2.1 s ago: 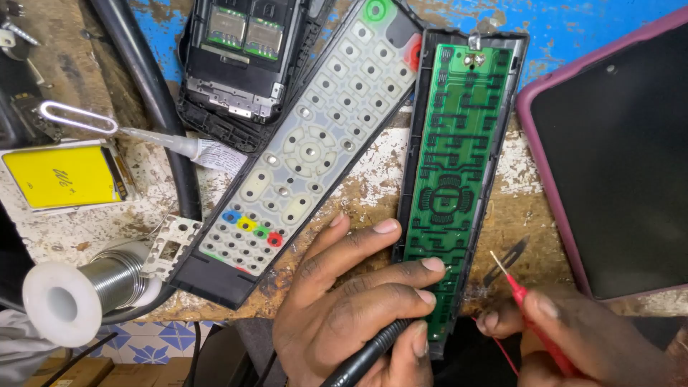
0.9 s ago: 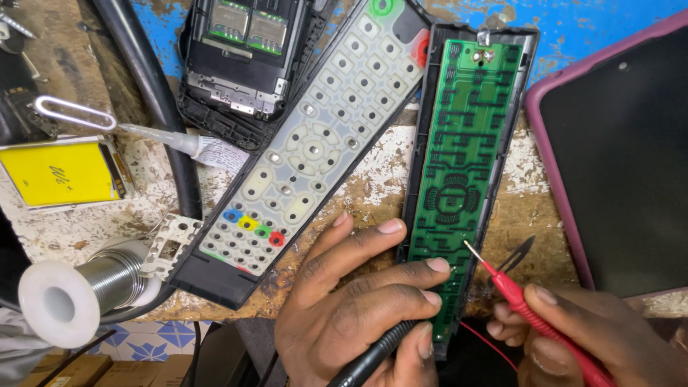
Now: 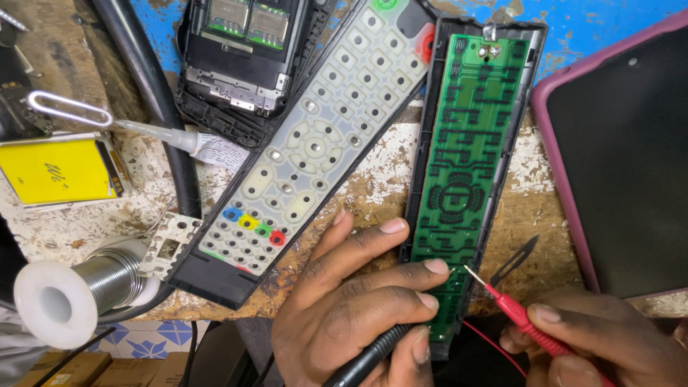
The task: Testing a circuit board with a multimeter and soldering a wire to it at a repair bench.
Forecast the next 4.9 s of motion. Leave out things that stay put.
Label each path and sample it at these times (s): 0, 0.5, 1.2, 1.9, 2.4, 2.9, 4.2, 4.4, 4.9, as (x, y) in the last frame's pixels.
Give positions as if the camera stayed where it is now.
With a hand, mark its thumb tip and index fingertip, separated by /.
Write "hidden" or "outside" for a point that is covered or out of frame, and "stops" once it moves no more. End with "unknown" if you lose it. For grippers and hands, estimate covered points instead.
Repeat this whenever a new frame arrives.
red multimeter probe: (532, 330) (532, 332) (545, 323) (549, 325) (557, 318) (593, 322) (598, 316) (598, 317) (635, 347)
black multimeter probe: (369, 357) (368, 356) (374, 357) (380, 362) (382, 365) (360, 382) (367, 381) (366, 383) outside
left hand: (412, 326)/(424, 307) (410, 322)/(423, 307) (421, 322)/(436, 303) (423, 334)/(438, 310) (423, 329)/(442, 311) (422, 342)/(434, 311) (427, 345)/(438, 314) stops
right hand: (533, 307)/(510, 337) (540, 313)/(509, 333) (580, 335)/(537, 303) (564, 307)/(504, 317) (538, 321)/(547, 293) (561, 281)/(500, 280) (554, 293)/(503, 283) (548, 297)/(502, 282) (535, 285)/(526, 257)

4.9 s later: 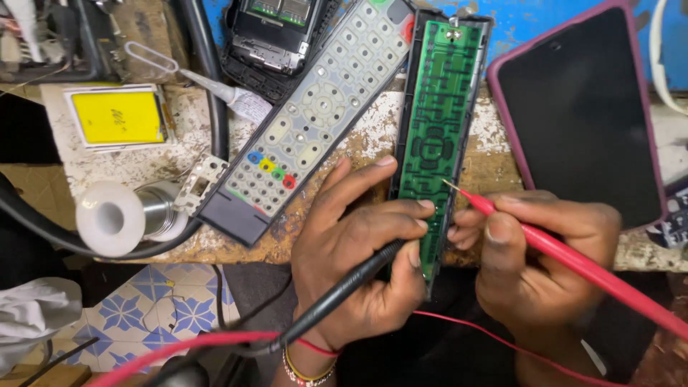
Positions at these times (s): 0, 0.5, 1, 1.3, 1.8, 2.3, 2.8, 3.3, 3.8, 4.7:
red multimeter probe: (568, 256) (567, 247) (567, 219) (568, 220) (567, 224) (580, 234) (578, 262) (564, 255) (565, 256) (574, 246)
black multimeter probe: (344, 288) (343, 312) (355, 306) (354, 301) (354, 300) (346, 312) (352, 287) (343, 273) (347, 270) (344, 276)
left hand: (414, 244)/(421, 228) (429, 308)/(439, 281) (441, 317)/(453, 297) (435, 313)/(450, 293) (438, 312)/(450, 293) (430, 319)/(444, 305) (429, 267)/(436, 248) (421, 238)/(425, 227) (420, 235)/(426, 224) (423, 244)/(429, 229)
right hand: (495, 215)/(490, 203) (503, 224)/(509, 207) (508, 209)/(503, 193) (506, 209)/(503, 192) (506, 217)/(503, 194) (511, 220)/(510, 207) (507, 224)/(512, 206) (496, 215)/(507, 198) (491, 215)/(506, 197) (505, 207)/(518, 188)

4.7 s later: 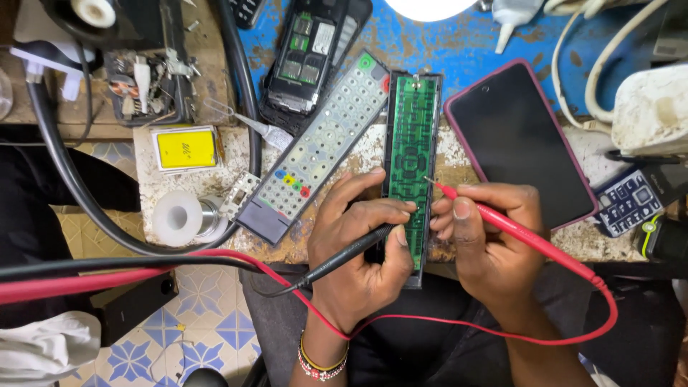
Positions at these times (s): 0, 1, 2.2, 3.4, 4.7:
red multimeter probe: (514, 229) (520, 205) (552, 237) (607, 369) hidden
black multimeter probe: (346, 254) (363, 267) (354, 254) (337, 237) (372, 183)
left hand: (400, 226)/(405, 219) (417, 272)/(428, 259) (411, 237)/(418, 228) (390, 206)/(391, 199) (398, 207)/(413, 192)
right hand: (462, 204)/(472, 191) (471, 198)/(470, 192) (496, 207)/(502, 197) (584, 344)/(583, 310) (497, 341)/(540, 337)

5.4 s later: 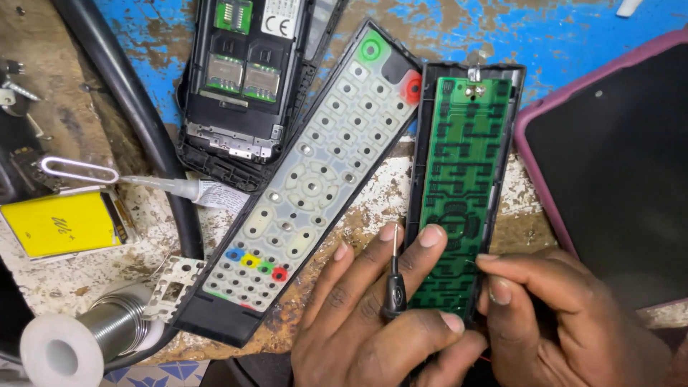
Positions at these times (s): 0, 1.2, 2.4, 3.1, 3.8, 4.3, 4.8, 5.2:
left hand: (480, 321)/(445, 336) (476, 316)/(444, 345) (476, 318)/(444, 347) (470, 313)/(443, 346) stops

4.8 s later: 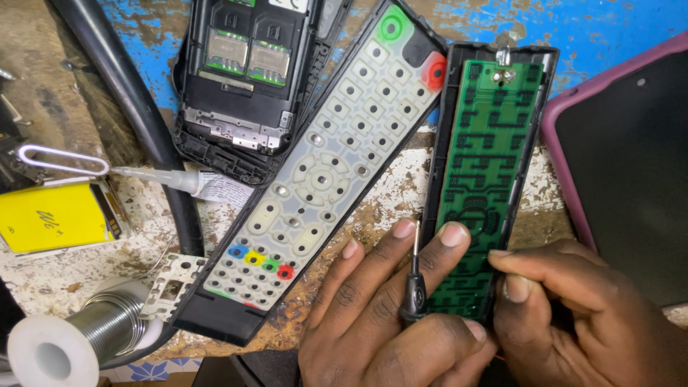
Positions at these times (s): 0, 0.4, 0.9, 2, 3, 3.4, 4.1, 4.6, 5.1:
black multimeter probe: (415, 298) (415, 299) (414, 297) (409, 301) (412, 302) (367, 317) (381, 307) (367, 308) (343, 303)
green circuit board in black remote shell: (479, 204) (479, 204) (479, 204) (479, 204) (479, 204) (459, 213) (468, 209) (466, 211) (472, 208)
thin metal scalpel blade: hidden hidden hidden hidden (523, 286) (539, 286) (522, 306) (541, 305) (534, 277)
left hand: (486, 315)/(464, 349) (489, 315)/(466, 349) (491, 315)/(465, 352) (499, 327)/(461, 351) (509, 327)/(464, 350) (463, 356)/(422, 365) (463, 334)/(435, 350) (442, 329)/(424, 350) (436, 334)/(413, 314)
right hand: (513, 293)/(492, 254) (515, 296)/(494, 255) (516, 297)/(495, 250) (501, 294)/(481, 254) (554, 321)/(533, 280) (586, 305)/(557, 276) (554, 379)/(531, 306) outside/(561, 289) (569, 339)/(568, 274)

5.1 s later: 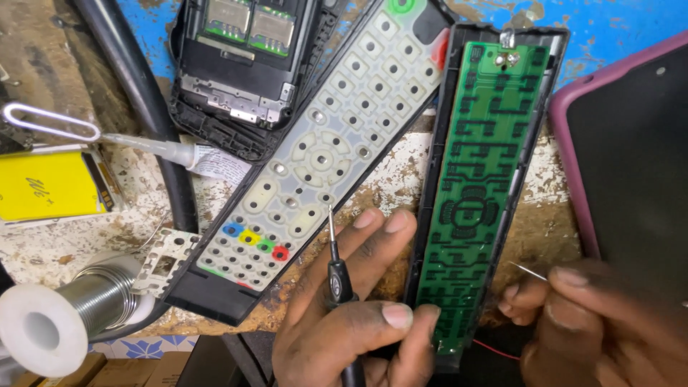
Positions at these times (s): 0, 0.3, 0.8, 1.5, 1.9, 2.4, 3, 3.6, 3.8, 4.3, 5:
black multimeter probe: (340, 288) (345, 283) (345, 283) (347, 282) (346, 281) (346, 280) (352, 283) (363, 288) stops
thin metal scalpel blade: (531, 272) (501, 261) (489, 273) (488, 284) (485, 283) (495, 285) (504, 286) (459, 277) stops
left hand: (431, 322)/(410, 301) (424, 317)/(417, 303) (398, 305)/(411, 319) (391, 302)/(407, 316) (413, 315)/(413, 311) (417, 321)/(414, 308) (397, 307)/(416, 315) (428, 312)/(417, 316) (424, 315)/(423, 316) (422, 304)/(422, 320) (425, 310)/(428, 324)
right hand: (561, 334)/(565, 271) (538, 280)/(519, 259) (529, 295)/(505, 270) (532, 300)/(504, 279) (526, 300)/(503, 274) (535, 301)/(512, 280) (543, 306)/(526, 278) (494, 312)/(472, 263) (496, 315)/(473, 261) (493, 305)/(474, 275) (495, 310)/(480, 269)

